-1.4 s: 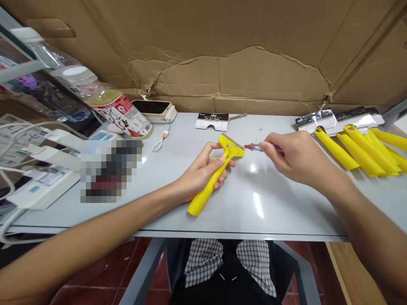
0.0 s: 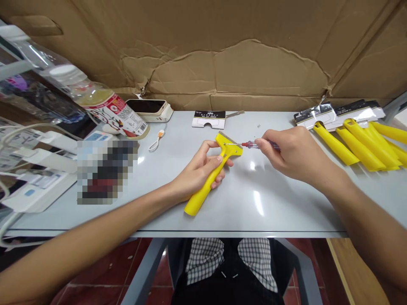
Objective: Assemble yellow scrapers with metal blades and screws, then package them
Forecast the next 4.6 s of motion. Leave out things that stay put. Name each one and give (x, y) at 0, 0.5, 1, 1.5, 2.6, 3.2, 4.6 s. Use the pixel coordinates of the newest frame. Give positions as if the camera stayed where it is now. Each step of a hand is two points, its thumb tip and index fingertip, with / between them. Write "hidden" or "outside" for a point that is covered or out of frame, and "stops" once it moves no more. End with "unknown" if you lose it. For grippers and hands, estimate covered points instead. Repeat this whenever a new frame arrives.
yellow scraper: (212, 175) (211, 175) (212, 177) (209, 178) (218, 170) (219, 170) (223, 170)
small screwdriver with clear and red handle: (253, 145) (253, 141) (256, 147) (271, 131) (267, 138) hidden (270, 134)
left hand: (227, 155)/(222, 150) (225, 154)/(221, 150) (227, 156)/(223, 151) (228, 155)/(228, 153) (220, 146)/(221, 145) stops
right hand: (256, 142)/(264, 152) (258, 147)/(257, 143) (260, 152)/(248, 146) (270, 137)/(265, 134) (266, 135)/(268, 131) (258, 150)/(254, 153) (246, 155)/(249, 156)

